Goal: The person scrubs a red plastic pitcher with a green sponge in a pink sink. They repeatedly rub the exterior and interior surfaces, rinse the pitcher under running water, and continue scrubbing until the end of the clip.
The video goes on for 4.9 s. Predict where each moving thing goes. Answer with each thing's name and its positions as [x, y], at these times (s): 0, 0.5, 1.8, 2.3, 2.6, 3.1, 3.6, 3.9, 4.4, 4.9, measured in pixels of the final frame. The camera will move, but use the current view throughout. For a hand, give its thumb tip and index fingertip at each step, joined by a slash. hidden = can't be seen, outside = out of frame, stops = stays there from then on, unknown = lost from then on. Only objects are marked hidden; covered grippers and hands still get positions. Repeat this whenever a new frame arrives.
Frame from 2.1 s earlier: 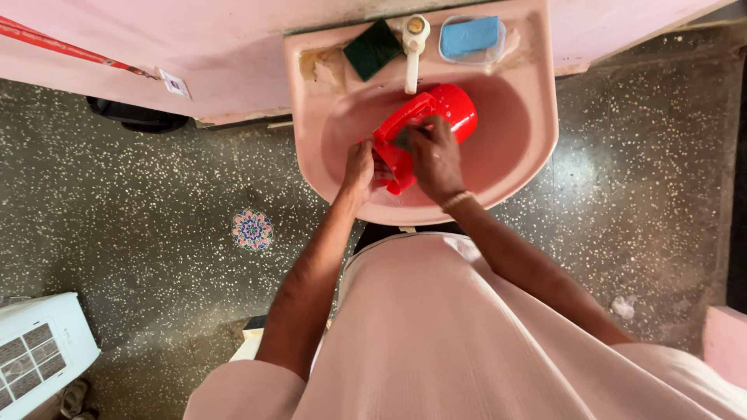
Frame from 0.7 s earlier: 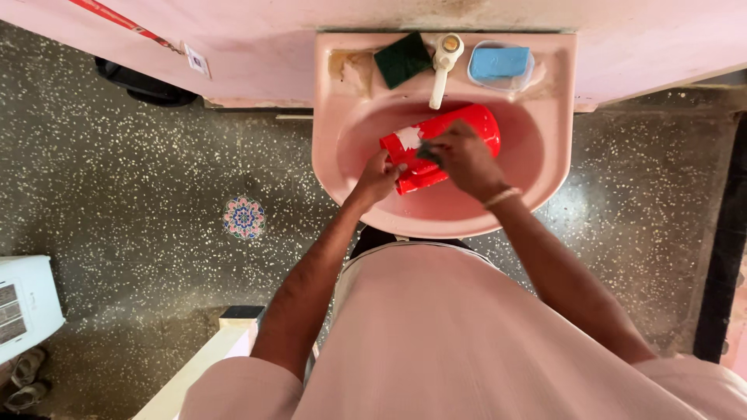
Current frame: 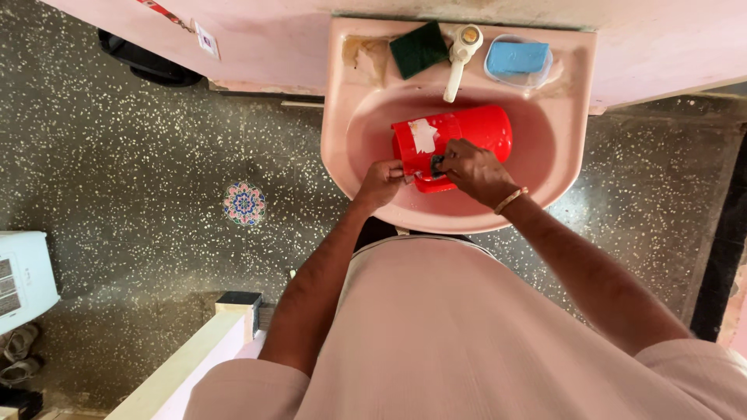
small green scrubbing sponge: [438, 166] [406, 171] [394, 148] [414, 185] [425, 185] [414, 167] [409, 185] [444, 185] [428, 192] [414, 190]
left hand: [408, 180]/[415, 171] [407, 180]/[412, 168] [404, 178]/[408, 170] [407, 173]/[411, 167] [407, 172]/[411, 168] [402, 172]/[409, 168] [404, 166]/[405, 174] stops
right hand: [441, 176]/[435, 171] [418, 173]/[410, 168] [409, 150]/[398, 145] [418, 189]/[413, 180] [424, 185]/[421, 182] [406, 173]/[414, 167] [409, 190]/[407, 184] [439, 189]/[439, 180] [429, 190]/[433, 171] [414, 197]/[419, 180]

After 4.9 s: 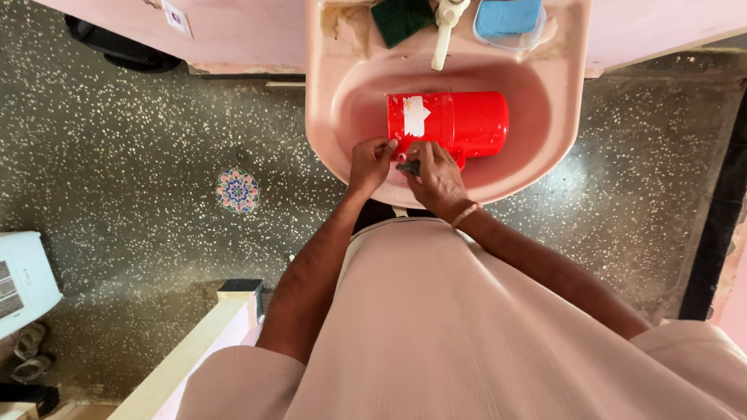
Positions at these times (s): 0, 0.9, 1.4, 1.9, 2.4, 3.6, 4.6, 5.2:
small green scrubbing sponge: [409, 168] [462, 163] [415, 168] [463, 157] [471, 136] [425, 140] [411, 140] [413, 142]
left hand: [397, 141]/[401, 145] [398, 142]/[398, 148] [395, 139]/[399, 145] [395, 131]/[392, 142] [395, 100]/[386, 106] [393, 98]/[385, 106] [389, 105]/[379, 113] [387, 105]/[380, 114]
right hand: [410, 175]/[413, 157] [461, 168]/[464, 158] [412, 169]/[418, 155] [463, 165]/[462, 161] [465, 151]/[460, 141] [425, 147]/[430, 141] [412, 143]/[418, 144] [414, 146]/[420, 145]

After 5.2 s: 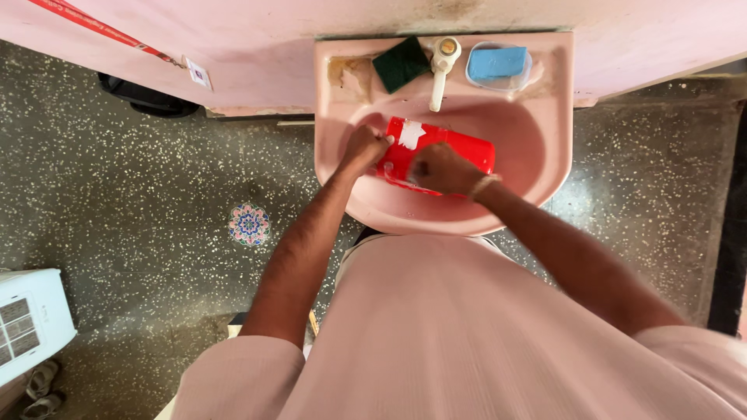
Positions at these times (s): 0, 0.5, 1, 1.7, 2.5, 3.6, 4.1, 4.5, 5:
red plastic pitcher: [437, 153] [439, 156] [436, 154] [437, 152] [438, 142] [435, 147] [437, 146] [448, 142] [445, 152]
small green scrubbing sponge: [417, 171] [416, 175] [391, 159] [416, 167] [463, 147] [451, 119] [439, 127] [420, 134] [419, 134]
left hand: [392, 139]/[386, 147] [393, 141]/[387, 152] [389, 142]/[386, 151] [390, 139]/[388, 148] [393, 134]/[390, 147] [400, 114]/[402, 121] [416, 105]/[420, 116] [428, 105]/[429, 117] [423, 113]/[426, 120]
right hand: [417, 175]/[423, 174] [419, 180]/[413, 176] [392, 160]/[399, 157] [420, 172]/[414, 169] [472, 145]/[464, 147] [448, 125]/[458, 114] [449, 117]/[454, 122] [432, 121]/[435, 126] [423, 127]/[427, 132]

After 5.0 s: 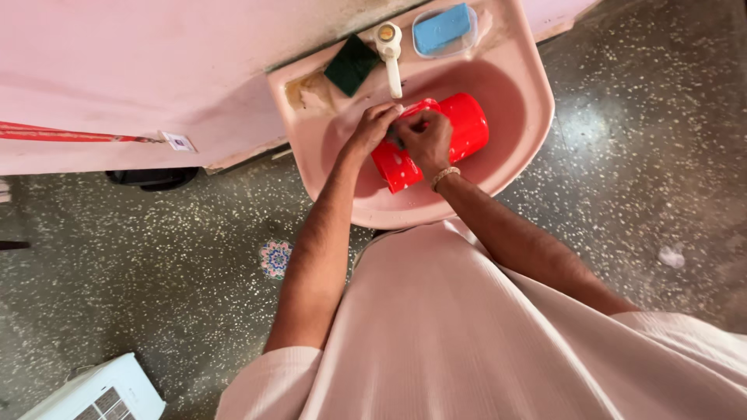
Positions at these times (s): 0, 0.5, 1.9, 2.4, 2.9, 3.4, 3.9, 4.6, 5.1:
red plastic pitcher: [431, 140] [436, 140] [427, 136] [419, 133] [415, 135] [421, 141] [420, 147] stops
small green scrubbing sponge: [397, 134] [399, 146] [404, 120] [426, 96] [429, 92] [432, 101] [427, 105] [402, 127] [411, 122]
left hand: [397, 110]/[402, 115] [405, 108]/[408, 126] [398, 106]/[405, 110] [392, 95]/[396, 97] [386, 93]/[390, 95] [394, 102]/[396, 110] [394, 105]/[397, 112] [393, 109]/[395, 114] [392, 114]/[398, 116]
right hand: [399, 126]/[404, 129] [391, 148]/[393, 143] [410, 116]/[413, 116] [421, 94]/[421, 87] [426, 96]/[421, 90] [425, 104]/[428, 100] [420, 110]/[423, 104] [401, 130]/[402, 121] [408, 117]/[413, 115]

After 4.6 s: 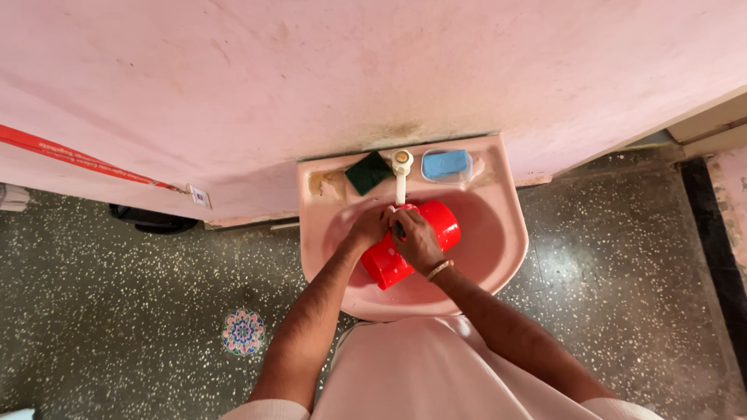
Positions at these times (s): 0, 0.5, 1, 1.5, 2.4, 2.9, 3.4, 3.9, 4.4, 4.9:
small green scrubbing sponge: [399, 226] [407, 224] [419, 212] [417, 225] [416, 217] [409, 224] [401, 231] [390, 243] [400, 237] [430, 215]
right hand: [397, 228]/[400, 221] [405, 220]/[410, 219] [414, 217]/[414, 214] [409, 224]/[414, 214] [411, 219]/[415, 218] [402, 222]/[418, 217] [397, 228]/[412, 221] [387, 241]/[397, 232] [392, 243]/[397, 233] [424, 213]/[441, 209]

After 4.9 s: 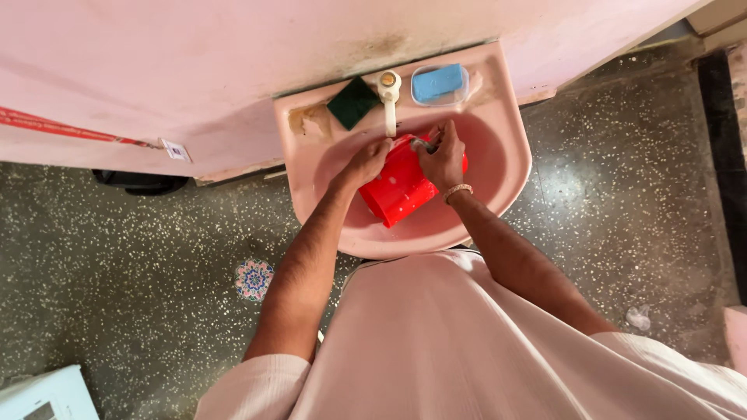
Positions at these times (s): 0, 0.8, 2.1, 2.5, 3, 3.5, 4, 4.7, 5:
red plastic pitcher: [410, 181] [412, 181] [411, 175] [408, 178] [408, 180] [410, 184] [409, 185] [400, 172] [392, 170]
small green scrubbing sponge: [425, 145] [407, 173] [413, 167] [396, 186] [405, 168] [416, 169] [433, 175] [432, 155] [411, 148]
left hand: [389, 141]/[395, 153] [392, 147]/[389, 161] [386, 144]/[384, 151] [386, 143]/[384, 153] [387, 146]/[385, 154] [391, 150]/[388, 156] [395, 158]/[392, 167] [393, 199]/[383, 200] [379, 178]/[343, 160]
right hand: [418, 143]/[436, 136] [414, 184]/[401, 178] [419, 181]/[410, 177] [409, 182]/[397, 176] [409, 188]/[405, 165] [405, 191]/[405, 169] [435, 179]/[431, 170] [431, 151]/[435, 158] [418, 152]/[411, 144]

